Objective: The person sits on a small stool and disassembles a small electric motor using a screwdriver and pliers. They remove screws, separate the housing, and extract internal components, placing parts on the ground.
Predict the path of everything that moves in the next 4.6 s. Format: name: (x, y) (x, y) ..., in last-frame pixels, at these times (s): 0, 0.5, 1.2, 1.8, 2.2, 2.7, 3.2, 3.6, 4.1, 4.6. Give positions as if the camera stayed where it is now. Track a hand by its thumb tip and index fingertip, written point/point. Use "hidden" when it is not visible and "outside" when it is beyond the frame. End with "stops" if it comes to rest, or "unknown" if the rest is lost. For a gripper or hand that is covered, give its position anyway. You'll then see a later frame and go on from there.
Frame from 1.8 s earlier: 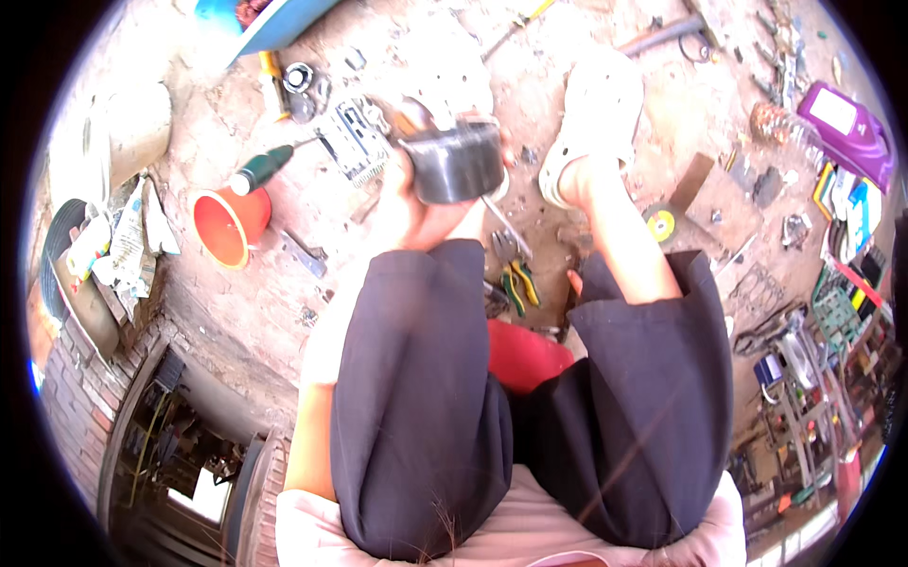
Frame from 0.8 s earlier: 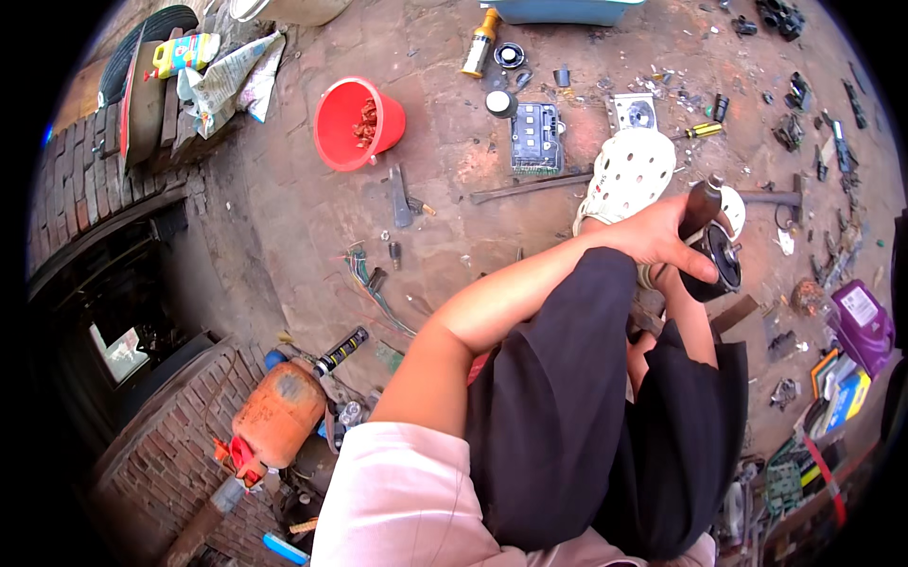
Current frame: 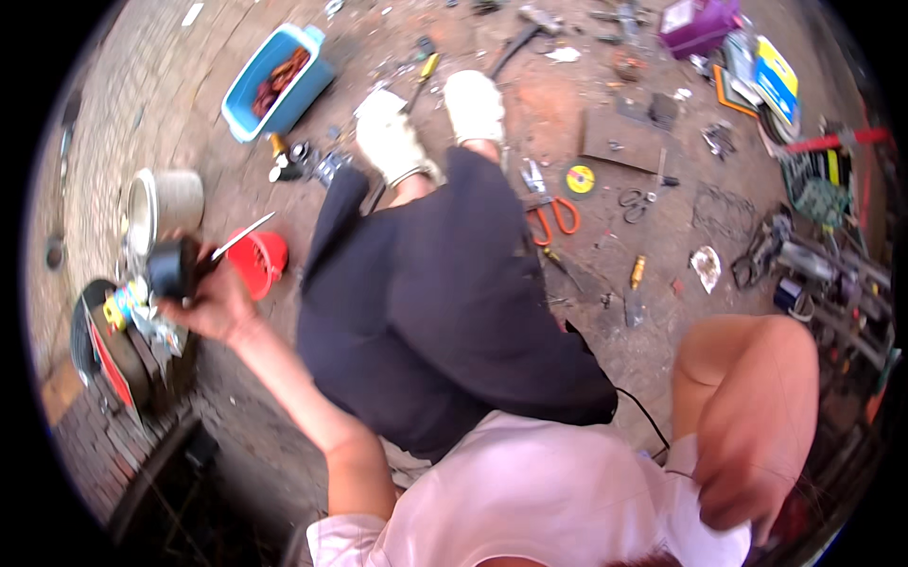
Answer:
small black cylindrical electric motor: (173, 266) (167, 285) (184, 277) (154, 305) (148, 295) (153, 296) (169, 301) (355, 282) (557, 344) (560, 375)
large brown-handled screwdriver: (230, 244) (245, 262) (263, 268) (224, 286) (233, 277) (238, 280) (256, 278) (260, 299) (521, 300) (506, 331)
bent screwdriver with black and yellow handle: (559, 266) (559, 266) (559, 266) (559, 266) (559, 266) (559, 266) (555, 267) (553, 206) (625, 413) (608, 491)
left hand: (162, 309)/(160, 248) (153, 346)/(148, 251) (165, 340)/(167, 243) (140, 356)/(145, 266) (134, 344)/(142, 257) (136, 351)/(147, 256) (148, 361)/(154, 260) (390, 309)/(325, 218) (573, 378)/(540, 301) (536, 386)/(557, 315)
right hand: (732, 533)/(719, 509) (750, 536)/(700, 551) (779, 419)/(717, 508) (480, 295)/(482, 307) (511, 299)/(509, 303) (549, 300)/(548, 312) (573, 261)/(562, 266) (533, 226)/(519, 231) (555, 381)/(571, 319) (540, 413)/(574, 340)

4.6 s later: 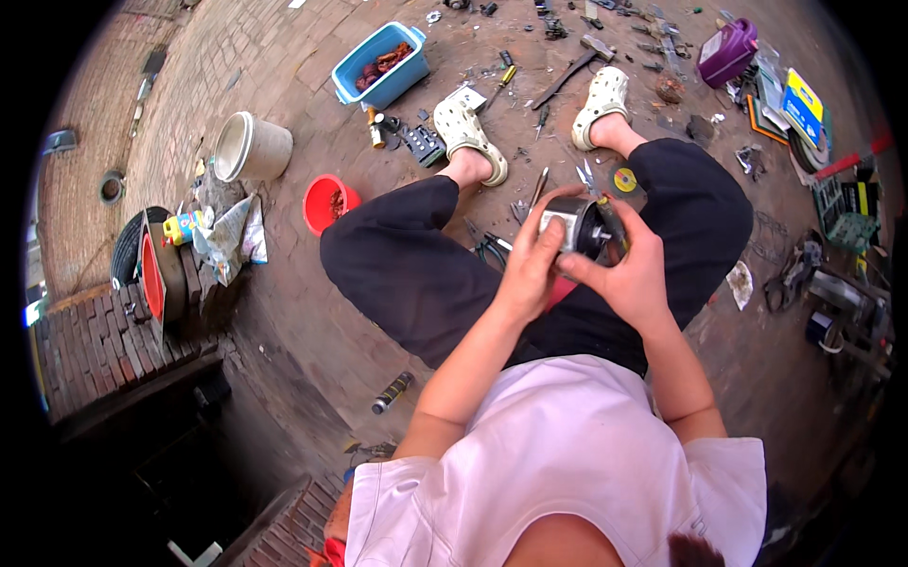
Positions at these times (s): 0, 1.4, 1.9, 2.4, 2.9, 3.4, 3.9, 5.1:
small black cylindrical electric motor: (579, 230) (519, 274) (516, 274) (517, 264) (514, 276) (523, 287) (519, 283) (509, 274)
large brown-handled screwdriver: (539, 187) (552, 136) stops
bent screwdriver with black and yellow handle: (609, 215) (619, 309) (628, 305) (613, 305) (611, 308) (622, 308) (628, 293) (613, 307)
left hand: (559, 220)/(577, 191) (453, 221)/(537, 223) (450, 218)/(538, 221) (456, 215)/(537, 216) (455, 219)/(535, 225) (477, 228)/(554, 241) (468, 223)/(549, 236) (474, 219)/(550, 236)
right hand: (563, 256)/(591, 211) (630, 323)/(627, 282) (636, 319)/(635, 283) (625, 320)/(622, 283) (623, 323)/(619, 283) (634, 322)/(629, 280) (644, 301)/(629, 277) (624, 330)/(623, 287)

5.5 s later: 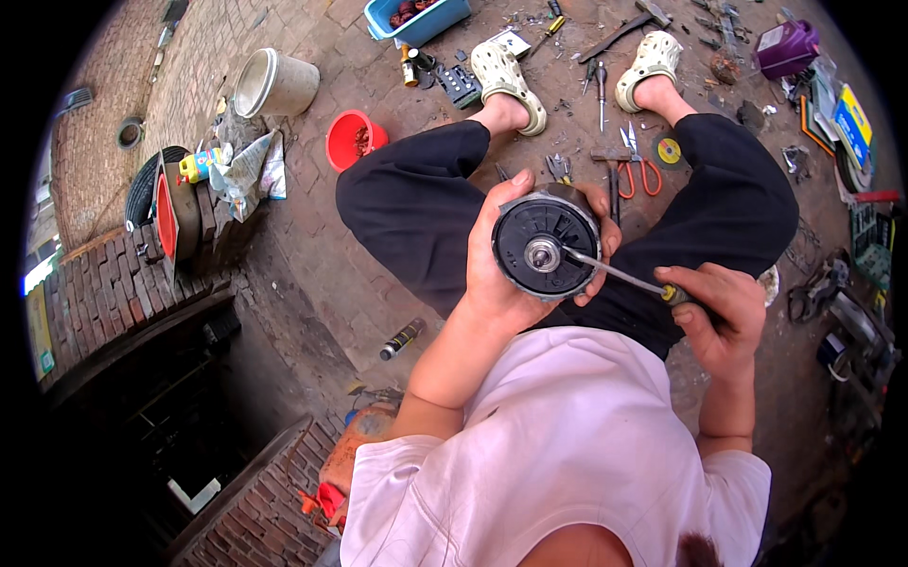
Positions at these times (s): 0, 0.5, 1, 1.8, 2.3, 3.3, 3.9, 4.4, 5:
small black cylindrical electric motor: (546, 244) (537, 226) (540, 209) (560, 170) (558, 169) (529, 168) (508, 135) (536, 134) (563, 161)
large brown-handled screwdriver: (602, 92) (602, 92) (602, 92) (602, 92) (602, 92) (602, 92) (602, 92) (605, 97) (597, 124)
bent screwdriver with black and yellow handle: (660, 291) (624, 276) (617, 254) (597, 222) (590, 212) (574, 194) (561, 166) (576, 151) (596, 176)
left hand: (508, 170)/(601, 204) (493, 169)/(566, 183) (506, 154)/(567, 176) (541, 125)/(563, 149) (541, 123)/(558, 147) (500, 140)/(538, 151) (489, 116)/(510, 126) (511, 121)/(542, 129) (547, 146)/(565, 157)
right hand: (664, 311)/(666, 272) (640, 285)/(613, 288) (640, 252)/(609, 287) (609, 218)/(615, 261) unknown

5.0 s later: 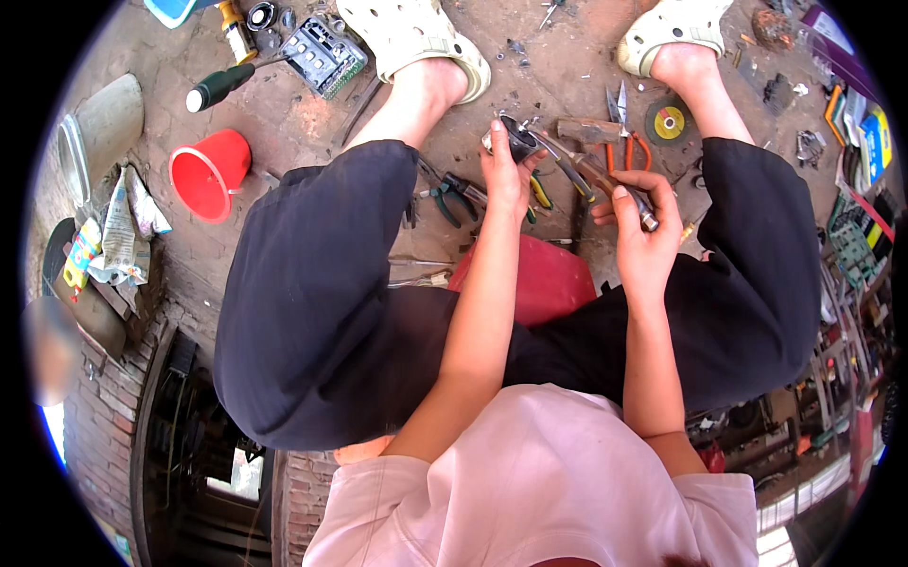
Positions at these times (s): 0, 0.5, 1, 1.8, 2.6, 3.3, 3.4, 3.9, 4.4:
large brown-handled screwdriver: (603, 180) (600, 54) (536, 47) stops
bent screwdriver with black and yellow handle: (566, 169) (578, 155) (575, 145) hidden hidden (609, 164) (612, 170) hidden hidden
small green-handled screwdriver: (552, 9) (552, 9) (590, 14) (564, 129) stops
left hand: (490, 121)/(517, 126) (501, 114)/(513, 121) (494, 109)/(518, 116) (497, 122)/(519, 126) (516, 117)/(499, 131) (491, 125)/(514, 131) (499, 119)/(514, 130) (499, 125)/(515, 132) (503, 125)/(507, 132)
right hand: (618, 189)/(620, 181) (582, 90)/(599, 75) (583, 14)/(595, 12) (563, 136)/(576, 127) (551, 131)/(557, 132) (548, 129)/(548, 128) (542, 123)/(544, 121) (556, 134)/(560, 128) (551, 128)/(555, 127)

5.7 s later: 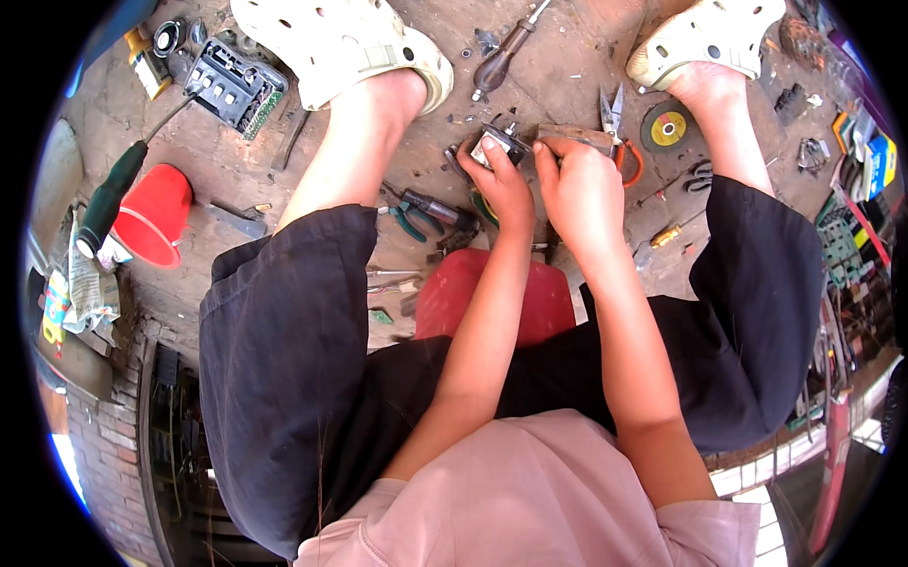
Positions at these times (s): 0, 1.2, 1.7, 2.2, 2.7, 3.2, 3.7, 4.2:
small black cylindrical electric motor: (498, 147) (495, 139) (486, 141) (482, 145) (492, 148) (492, 148) (493, 161) (445, 227)
bent screwdriver with black and yellow handle: hidden hidden hidden hidden (536, 185) (535, 173) (535, 155) (484, 131)
small green-handled screwdriver: (545, 153) hidden hidden (514, 164) (515, 169) (516, 176) (517, 183) (489, 253)
left hand: (483, 140)/(476, 137) (495, 127)/(480, 131) (478, 129)/(466, 133) (461, 132)/(461, 136) (495, 140)/(468, 136) (485, 129)/(465, 127) (468, 141)/(478, 128) (379, 237)/(437, 179)
right hand: (543, 150)/(546, 157) (535, 147)/(544, 158) (526, 156)/(524, 167) (535, 177)/(537, 174) (532, 130)/(526, 129) (535, 168)/(536, 182) (544, 233)/(542, 223) (524, 333)/(539, 308)

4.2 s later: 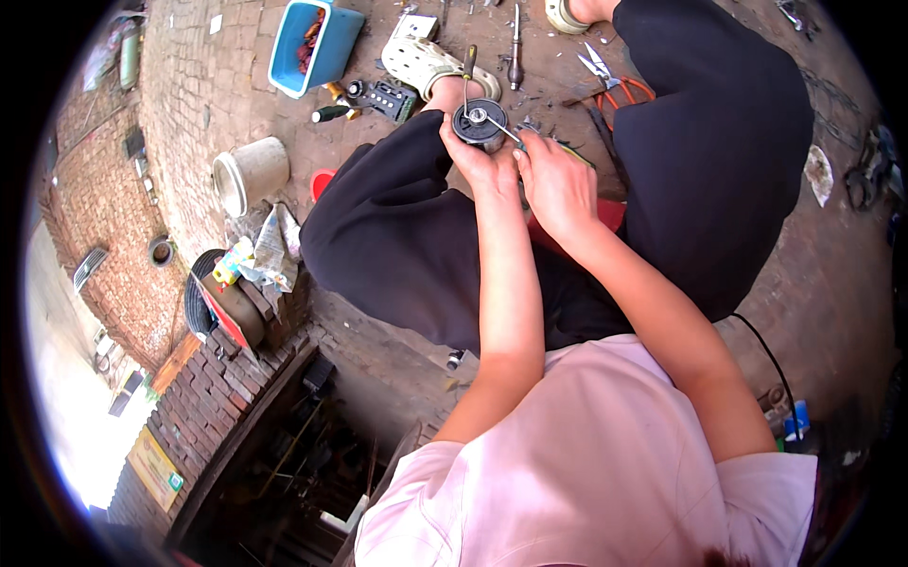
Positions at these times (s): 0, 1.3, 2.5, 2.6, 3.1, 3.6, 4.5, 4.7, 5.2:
small black cylindrical electric motor: (480, 123) (467, 137) (468, 133) (466, 136) (483, 139) (508, 138) (501, 141) (493, 141) (478, 158)
large brown-handled screwdriver: (516, 51) (516, 51) (516, 51) (516, 51) (516, 51) (530, 56) (524, 51) (512, 69) (514, 204)
small green-handled screwdriver: (514, 139) (499, 146) (517, 150) (517, 155) (551, 121) stops
left hand: (440, 120)/(466, 99) (444, 119)/(467, 107) (425, 117)/(456, 116) (425, 118)/(451, 119) (446, 127)/(472, 125) (471, 128)/(497, 131) (468, 130)/(490, 132) (458, 130)/(479, 131) (439, 148)/(459, 141)
right hand: (523, 155)/(528, 137) (503, 148)/(499, 164) (513, 141)/(504, 163) (510, 141)/(499, 163) (541, 67)/(539, 81) (523, 66)/(543, 67) (524, 71)/(541, 80) (525, 103)/(535, 97) (550, 232)/(543, 196)

